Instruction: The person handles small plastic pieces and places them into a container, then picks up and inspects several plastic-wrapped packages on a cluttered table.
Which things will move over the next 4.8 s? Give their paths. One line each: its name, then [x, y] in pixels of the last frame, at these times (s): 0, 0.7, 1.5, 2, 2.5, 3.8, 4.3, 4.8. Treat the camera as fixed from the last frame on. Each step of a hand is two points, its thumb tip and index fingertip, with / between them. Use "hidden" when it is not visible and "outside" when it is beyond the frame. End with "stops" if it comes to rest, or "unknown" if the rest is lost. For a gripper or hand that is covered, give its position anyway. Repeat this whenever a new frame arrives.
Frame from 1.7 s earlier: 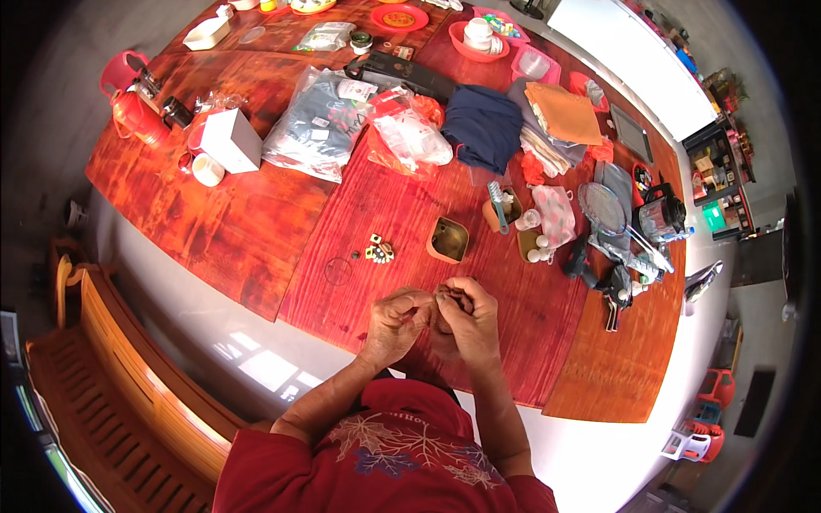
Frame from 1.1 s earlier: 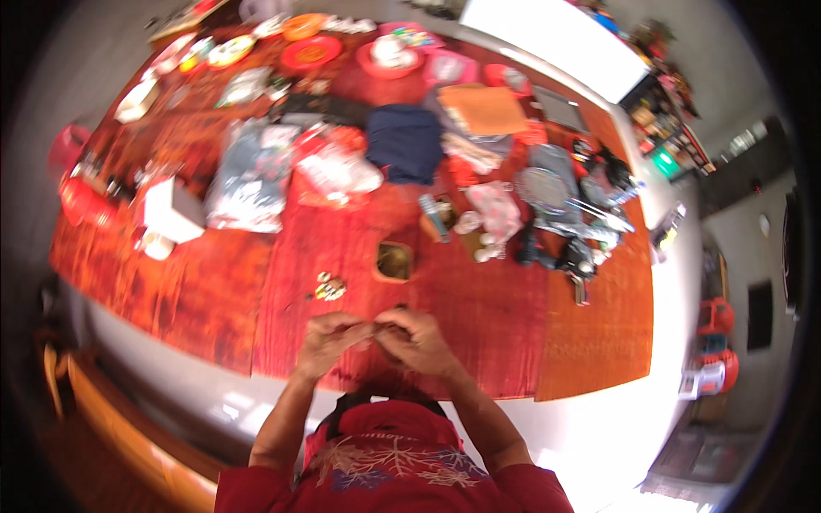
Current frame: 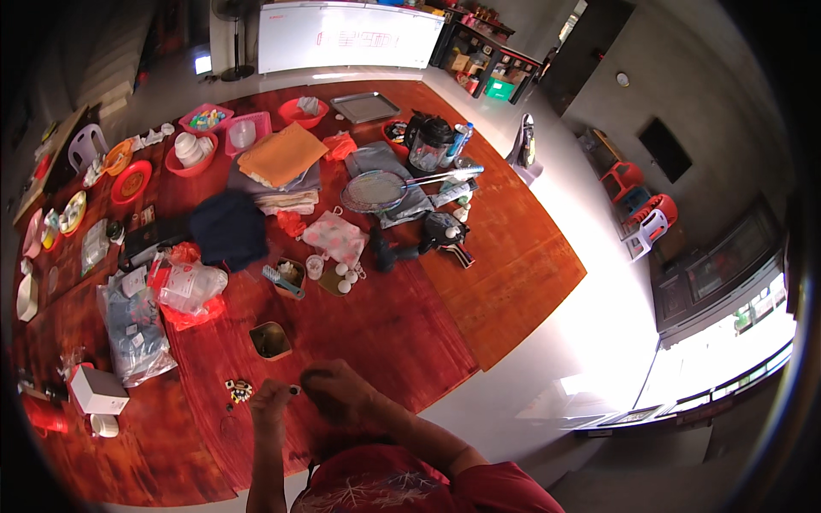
brown cloth: [326, 400] [351, 396] [361, 389] [360, 392] [341, 391] [250, 406] [252, 418] [269, 412]
black spiky toy figure: [241, 391] [241, 391] [241, 391] [242, 389] [245, 380] [214, 416] [217, 412] [220, 407]
left hand: [285, 389]/[287, 391] [291, 373]/[295, 373] [251, 399]/[250, 401] [249, 390]/[243, 393] [246, 383]/[251, 385] [236, 413]/[232, 403] [237, 411]/[237, 400] [229, 406]/[231, 396]
right hand: [305, 378]/[303, 381] [338, 375]/[333, 377] [348, 369]/[346, 374] [346, 374]/[343, 377] [329, 375]/[327, 374] [236, 384]/[230, 372] [246, 408]/[233, 401] [266, 403]/[249, 390]

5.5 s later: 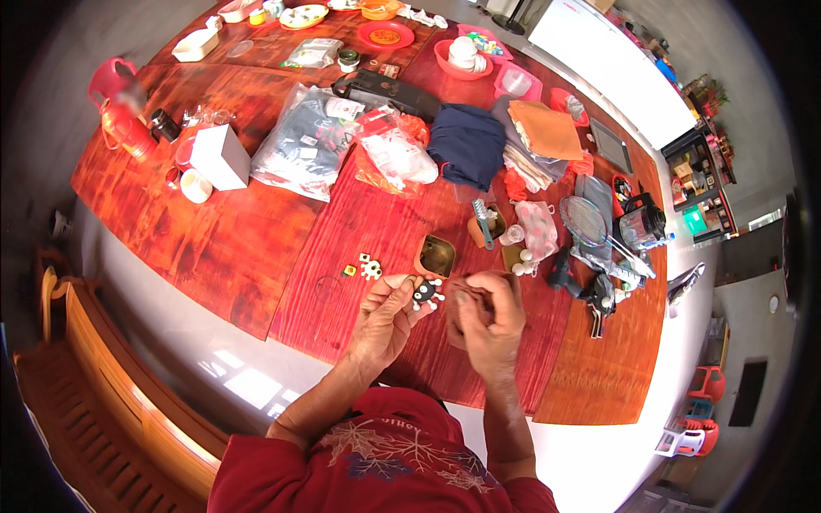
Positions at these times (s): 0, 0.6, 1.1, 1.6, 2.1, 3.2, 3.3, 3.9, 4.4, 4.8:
brown cloth: [459, 315] [442, 339] [428, 336] [443, 307] [461, 330] [437, 324] [437, 321] [444, 351] [455, 333] [437, 334]
black spiky toy figure: [426, 292] [427, 304] [425, 314] [423, 323] [425, 321] [420, 333] [423, 329] [421, 329] [425, 325] [427, 316]
left hand: [405, 284]/[413, 280] [410, 297]/[420, 293] [415, 311]/[427, 308] [418, 289]/[459, 292] [413, 301]/[442, 299] [408, 302]/[450, 308] [408, 303]/[449, 309] [419, 319]/[437, 308] [415, 309]/[435, 310] [423, 312]/[434, 308]
right hand: [466, 294]/[473, 284] [436, 334]/[442, 324] [431, 330]/[429, 317] [435, 318]/[440, 310] [462, 314]/[466, 307] [434, 337]/[437, 327] [431, 337]/[434, 328] [466, 324]/[465, 314] [459, 319]/[465, 312] [438, 328]/[442, 320]

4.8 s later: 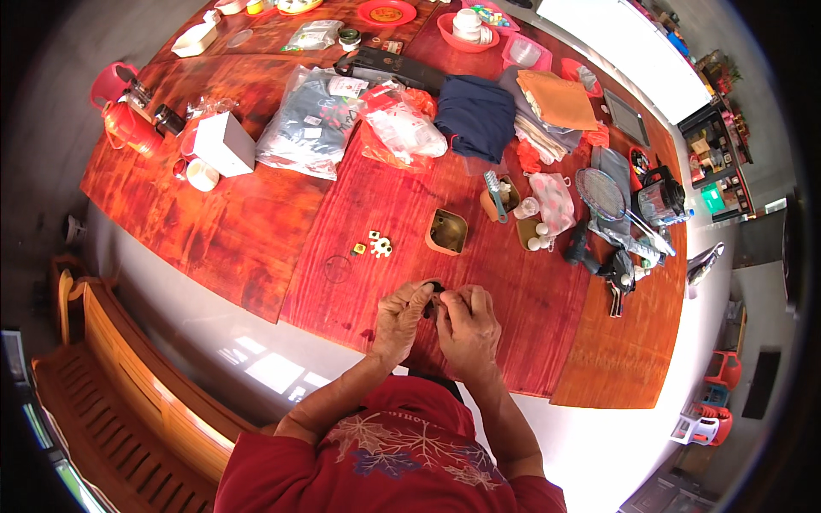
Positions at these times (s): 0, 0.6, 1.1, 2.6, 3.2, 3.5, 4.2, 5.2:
brown cloth: [443, 312] [473, 305] [438, 322] [432, 372] [475, 387] [496, 362] [489, 339] [428, 292]
black spiky toy figure: [432, 294] [430, 289] [426, 283] [417, 282] [441, 235] stops
left hand: [427, 289]/[439, 285] [415, 283]/[425, 281] [411, 281]/[424, 279] [404, 275]/[415, 275] [434, 236]/[433, 233] [419, 243]/[413, 236] [361, 257]/[355, 256] [424, 275]/[436, 270]
right hand: [444, 306]/[447, 297] [470, 293]/[477, 285] [433, 314]/[436, 303] [449, 361]/[440, 348] [484, 389]/[474, 370] [504, 350]/[496, 341] [500, 327]/[491, 319] [441, 283]/[441, 277]

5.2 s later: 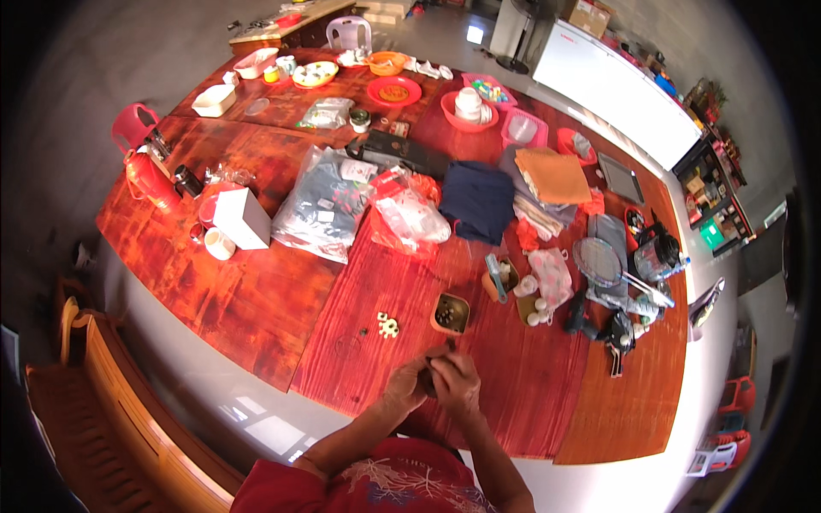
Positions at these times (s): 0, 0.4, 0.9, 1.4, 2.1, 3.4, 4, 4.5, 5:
brown cloth: [431, 373] [424, 374] [425, 372] [434, 380] [421, 385] [445, 383] [436, 401] [452, 396] [465, 407]
small yellow piece with dark center: hidden hidden hidden hidden hidden hidden [441, 366] [450, 377] [465, 369]
left hand: [428, 357]/[439, 352] [418, 351]/[429, 347] [414, 353]/[427, 345] [415, 355]/[417, 354] [411, 361]/[418, 362] [433, 375]/[443, 368] [426, 361]/[436, 359] [435, 375]/[447, 371] [452, 367]/[458, 363]
right hand: [443, 365]/[443, 360] [433, 364]/[434, 356] [431, 362]/[434, 354] [431, 366]/[434, 352] [423, 377]/[428, 371] [450, 380]/[445, 371] [444, 397]/[444, 386] [465, 380]/[464, 371] [469, 391]/[463, 388]

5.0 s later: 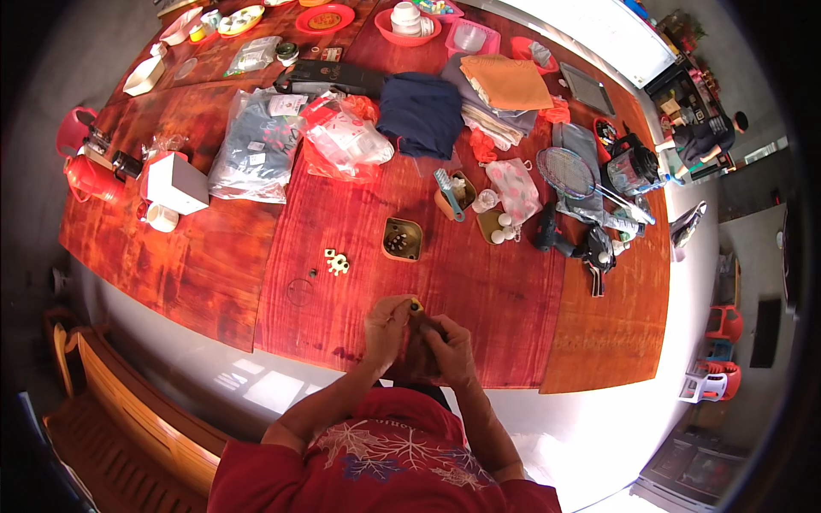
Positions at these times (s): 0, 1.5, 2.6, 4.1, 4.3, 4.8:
brown cloth: [422, 349] [455, 349] [422, 325] [398, 351] stops
small yellow piece with dark center: [414, 305] [407, 229] stops
small cream piece with dark center: hidden [339, 274] [407, 295] [380, 325] stops
left hand: [404, 303]/[411, 297] [352, 279]/[347, 278] [404, 307]/[402, 292] [373, 337]/[365, 312] [374, 337]/[369, 316] [375, 335]/[370, 318]
right hand: [424, 330]/[418, 326] [458, 328]/[457, 329] [430, 292]/[423, 280] [402, 321]/[396, 311] [388, 327]/[383, 313] [391, 322]/[386, 309]

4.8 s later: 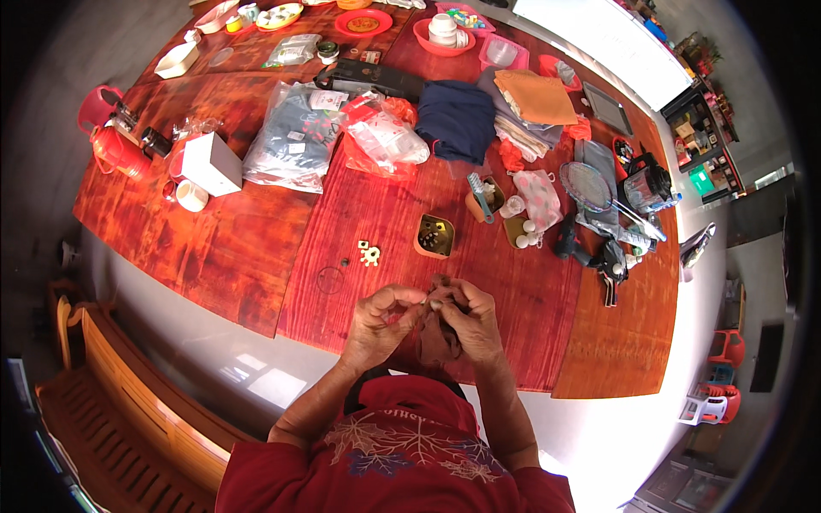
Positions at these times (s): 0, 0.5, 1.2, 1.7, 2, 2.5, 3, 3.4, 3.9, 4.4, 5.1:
brown cloth: [437, 330] [438, 332] [439, 338] [442, 338] [448, 335] [459, 341] [462, 346] [450, 345] [441, 347] [441, 339] [438, 345]
small cream piece with dark center: [428, 303] hidden hidden hidden [444, 304] [442, 312] [440, 320] [432, 315] [428, 320] [425, 304] hidden
left hand: [421, 314]/[419, 295] [417, 311]/[408, 283] [425, 316]/[420, 294] [428, 313]/[429, 296] [438, 313]/[439, 306] [441, 317]/[444, 316] [431, 319]/[437, 317] [422, 312]/[428, 311] [417, 316]/[427, 308] [409, 303]/[417, 302] [424, 318]/[425, 315]
right hand: [438, 301]/[434, 288] [437, 306]/[437, 291] [438, 310]/[436, 293] [445, 313]/[442, 303] [455, 307]/[454, 299] [462, 313]/[459, 299] [460, 325]/[460, 310] [452, 318]/[450, 308] [439, 319]/[442, 312] [446, 308]/[444, 292] [439, 315]/[441, 309]

